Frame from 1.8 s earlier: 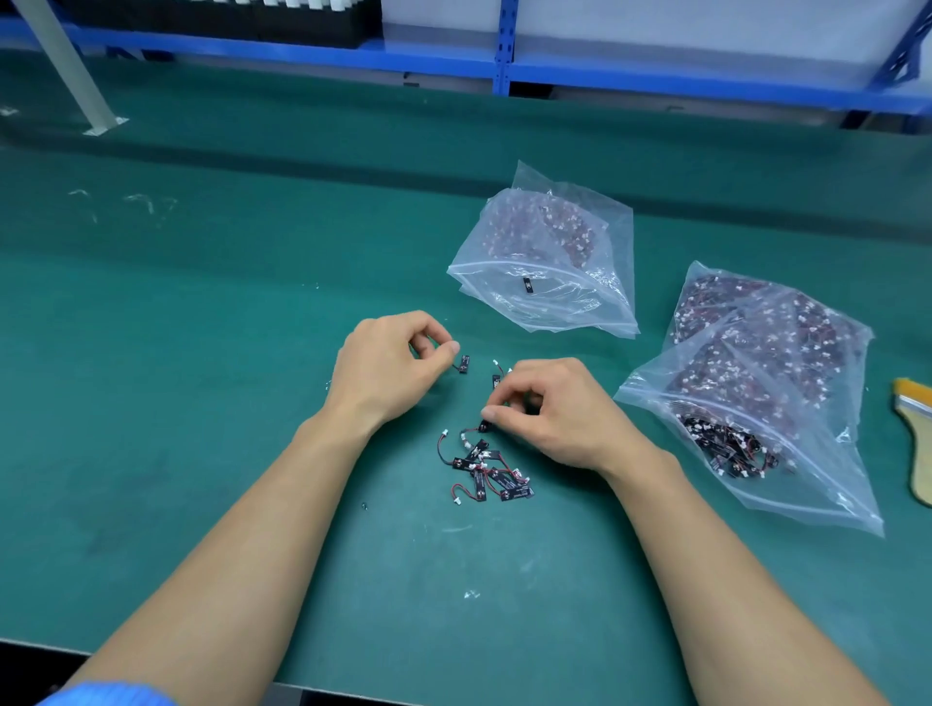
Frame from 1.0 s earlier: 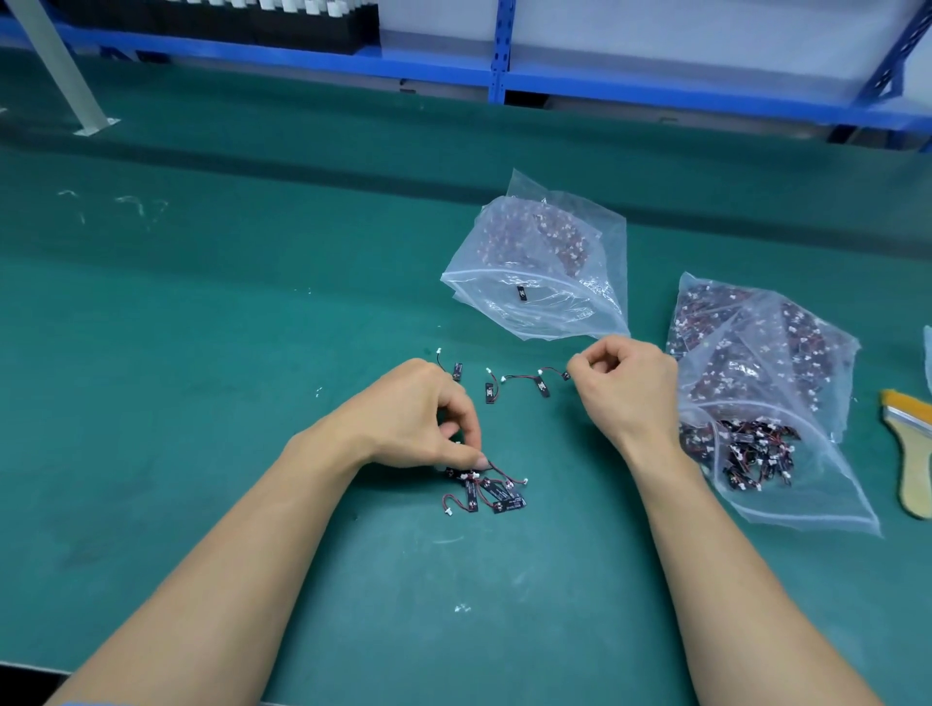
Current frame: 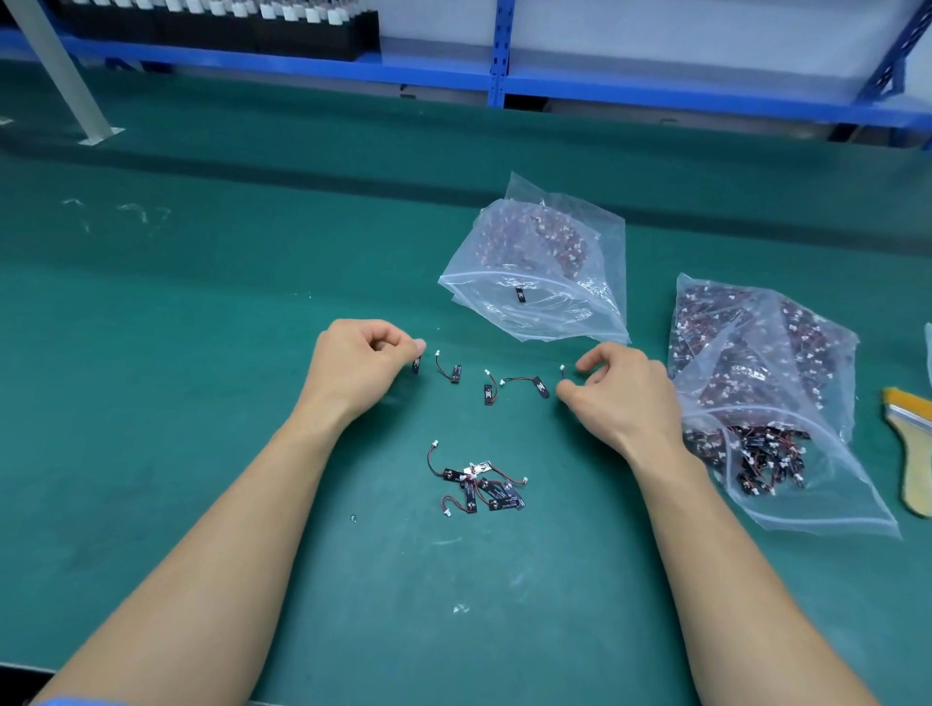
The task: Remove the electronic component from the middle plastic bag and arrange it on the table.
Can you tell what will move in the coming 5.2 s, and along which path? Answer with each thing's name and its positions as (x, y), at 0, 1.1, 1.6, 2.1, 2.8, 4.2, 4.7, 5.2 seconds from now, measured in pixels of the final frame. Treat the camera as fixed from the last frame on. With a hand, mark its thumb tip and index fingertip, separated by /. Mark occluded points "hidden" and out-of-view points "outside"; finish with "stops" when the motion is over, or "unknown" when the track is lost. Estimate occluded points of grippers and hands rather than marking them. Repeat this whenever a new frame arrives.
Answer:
small black wired component: (453, 475) (453, 475) (453, 475) (443, 457) (403, 412) hidden hidden (404, 413)
small black wired component: hidden hidden hidden (483, 466) (448, 439) hidden hidden (434, 429)
small black wired component: (469, 498) (469, 498) (469, 498) (469, 498) (469, 498) (484, 425) (483, 428) (482, 432)
small black wired component: hidden hidden hidden (508, 519) (508, 519) (509, 494) (505, 490) (500, 486)
small black wired component: hidden hidden hidden hidden hidden (544, 489) (563, 493) (563, 493)
left hand: (420, 342)/(409, 362) (405, 333)/(414, 338) (453, 374)/(448, 382) (439, 458)/(434, 454) (422, 371)/(401, 391) (499, 441)/(492, 418) (521, 497)/(492, 465) (448, 346)/(427, 373)
right hand: (566, 382)/(576, 372) (598, 345)/(587, 341) (473, 469)/(467, 458) (490, 463)/(495, 462) (461, 421)/(444, 425) (523, 430)/(527, 435) (532, 493)/(547, 459) (533, 495)/(549, 464)

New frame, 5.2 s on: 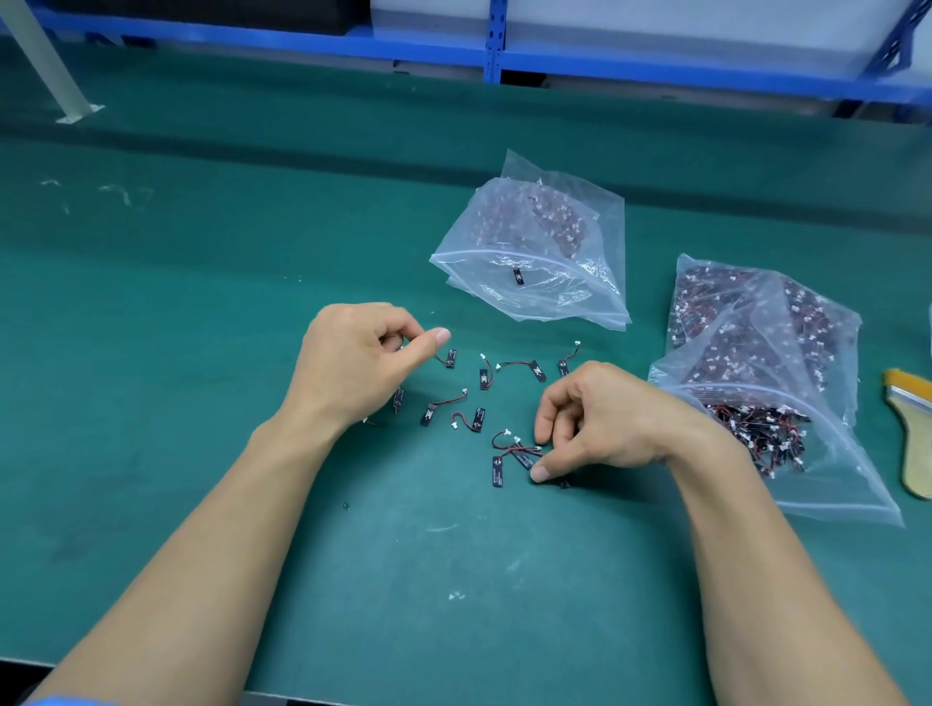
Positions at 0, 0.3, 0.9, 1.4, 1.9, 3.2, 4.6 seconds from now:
small black wired component: (497, 470) (497, 470) (507, 460) (512, 423) (511, 409) (517, 424) (517, 424)
small black wired component: (523, 459) (524, 455) (531, 442) (534, 420) (544, 417) (544, 417) (571, 430)
small black wired component: (562, 480) (562, 480) (576, 467) (547, 307) stops
left hand: (442, 329)/(420, 357) (431, 324)/(413, 355) (512, 433)/(500, 419) (512, 439)/(496, 434) (528, 437)/(507, 424) (488, 378)/(484, 384) (397, 321)/(401, 332)
right hand: (529, 480)/(546, 448) (538, 463)/(548, 456) (560, 448)/(555, 447) (580, 410)/(581, 408) (569, 402)/(592, 384) (566, 325)/(565, 300) (545, 410)/(579, 415)

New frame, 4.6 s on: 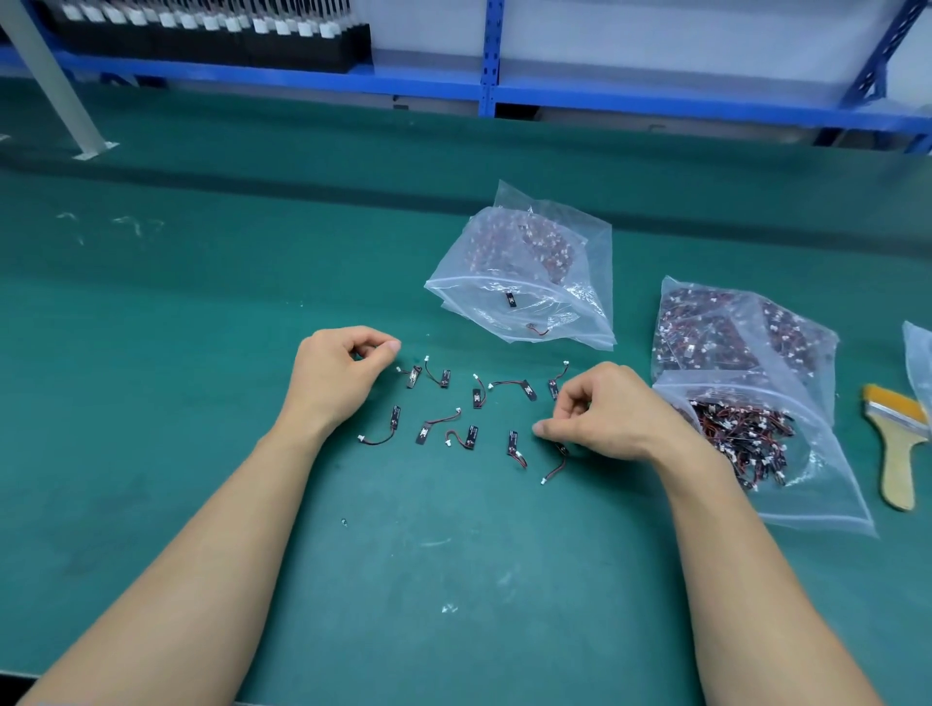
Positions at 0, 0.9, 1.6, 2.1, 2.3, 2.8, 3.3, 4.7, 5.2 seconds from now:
left hand: (393, 343)/(398, 354) (397, 345)/(398, 358) (399, 346)/(398, 359) (397, 345)/(399, 359) (397, 345)/(399, 359) (399, 345)/(399, 359) (398, 346)/(399, 360) (399, 346)/(399, 362) (473, 397)/(446, 340)
right hand: (535, 428)/(568, 433) (576, 367)/(599, 395) stops

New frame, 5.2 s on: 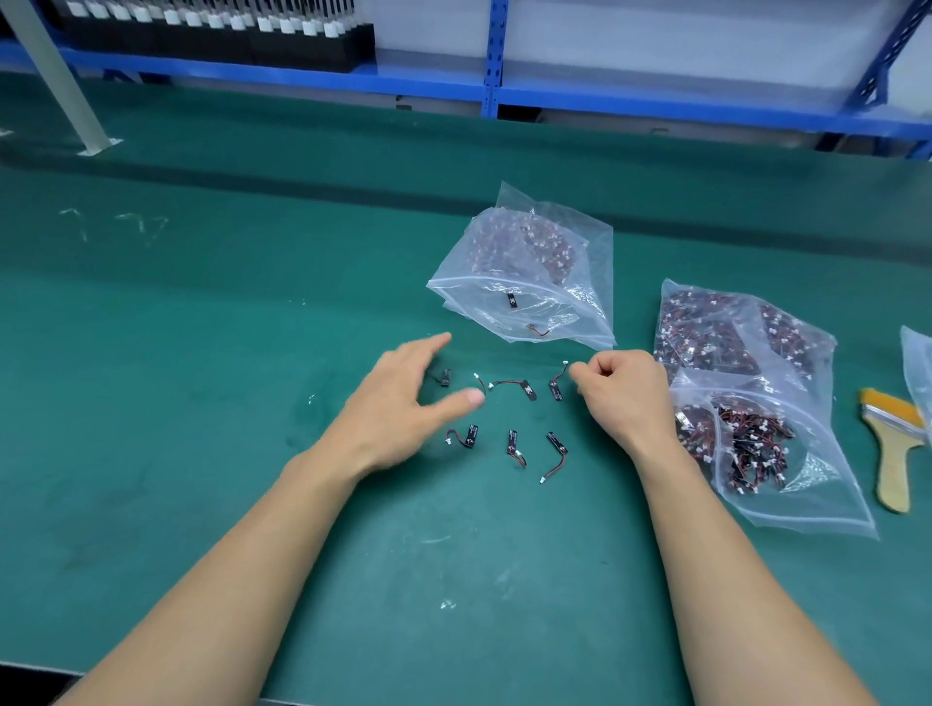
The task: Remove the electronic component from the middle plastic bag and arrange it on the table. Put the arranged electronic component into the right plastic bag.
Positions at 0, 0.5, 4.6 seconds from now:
left hand: (477, 396)/(450, 339) (583, 435)/(566, 394) (606, 364)/(614, 356)
right hand: (579, 369)/(600, 397) (591, 339)/(587, 389) (569, 381)/(579, 418)

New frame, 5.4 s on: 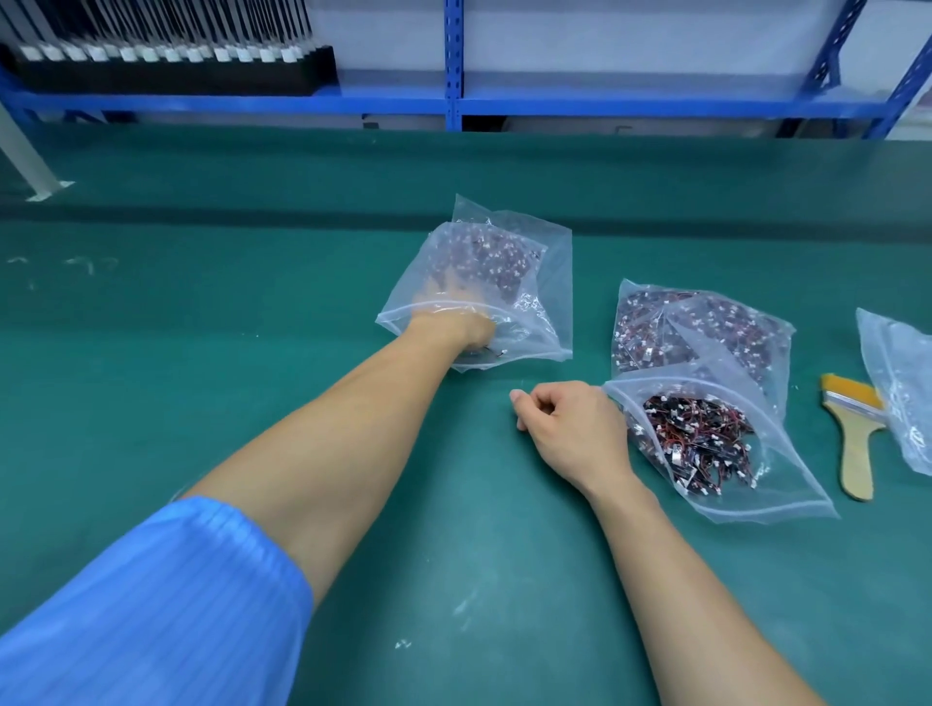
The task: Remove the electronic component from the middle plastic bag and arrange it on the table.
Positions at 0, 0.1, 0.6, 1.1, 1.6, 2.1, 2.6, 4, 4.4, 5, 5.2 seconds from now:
tangled bunch of wired components: hidden hidden hidden hidden (490, 331) (480, 338) (398, 385) (327, 403) (330, 405) (339, 421) (296, 409)
small cluster of wired components: hidden hidden hidden hidden hidden hidden hidden (436, 428) (458, 426) stops
left hand: (473, 330)/(472, 341) (480, 321)/(478, 325) (486, 322)/(481, 302) (474, 313)/(484, 297) (476, 321)/(480, 330) (465, 329)/(466, 336) (414, 371)/(418, 345) (361, 379)/(364, 379) (345, 387)/(349, 386) (400, 421)/(402, 406) (347, 403)/(350, 402)
right hand: (517, 391)/(532, 427) (519, 388)/(534, 423) (518, 388)/(533, 423) (518, 387)/(533, 424) (519, 387)/(534, 424) (520, 388)/(533, 425) (518, 388)/(532, 428) (448, 434)/(458, 435) (473, 434)/(480, 436) (474, 428)/(479, 433) (475, 423)/(473, 430)

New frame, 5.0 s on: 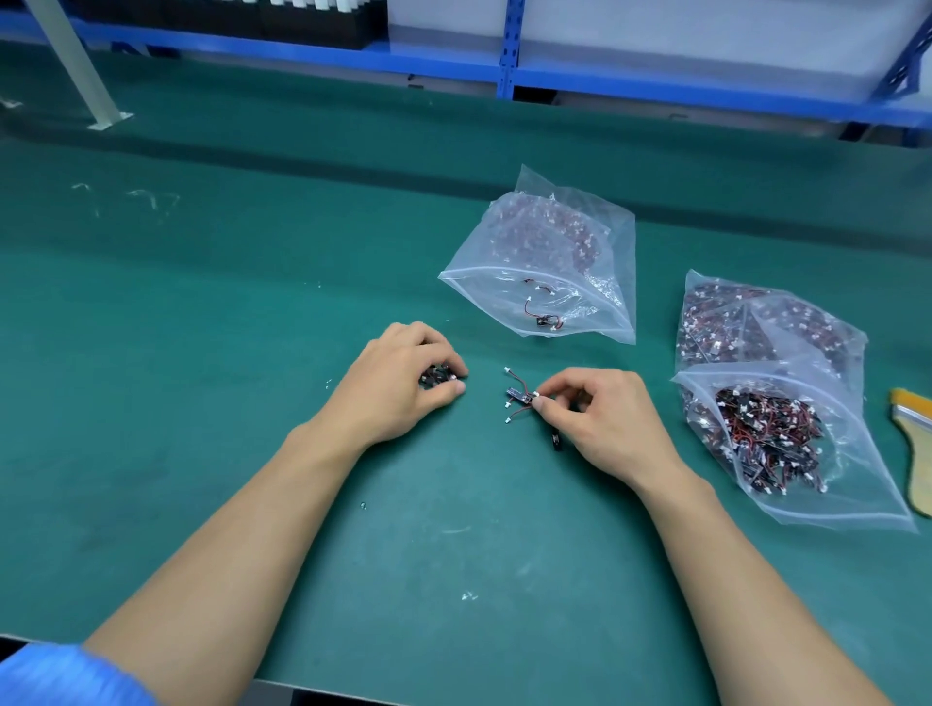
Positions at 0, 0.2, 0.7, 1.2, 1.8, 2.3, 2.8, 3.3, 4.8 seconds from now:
tangled bunch of wired components: (435, 376) (387, 360) (371, 358) stops
small cluster of wired components: (520, 397) (520, 398) (524, 403) (526, 412) (570, 402) (574, 405) (571, 397) (566, 400) hidden
small black wired component: hidden hidden hidden (493, 396) (505, 391) (505, 391) hidden hidden (464, 385)
left hand: (462, 387)/(463, 373) (409, 364)/(412, 363) (516, 405)/(518, 391) (481, 392)/(477, 391) (461, 374)/(473, 372) (468, 388)/(457, 384) (514, 418)/(518, 392) (554, 442)/(555, 401) (465, 381)/(468, 375)
right hand: (535, 402)/(540, 407) (536, 398)/(534, 404) (534, 407)/(533, 407) (534, 410)/(534, 409) (566, 375)/(570, 390) (570, 375)/(572, 394) (579, 368)/(574, 387) (577, 366)/(575, 385) (512, 400)/(522, 408)

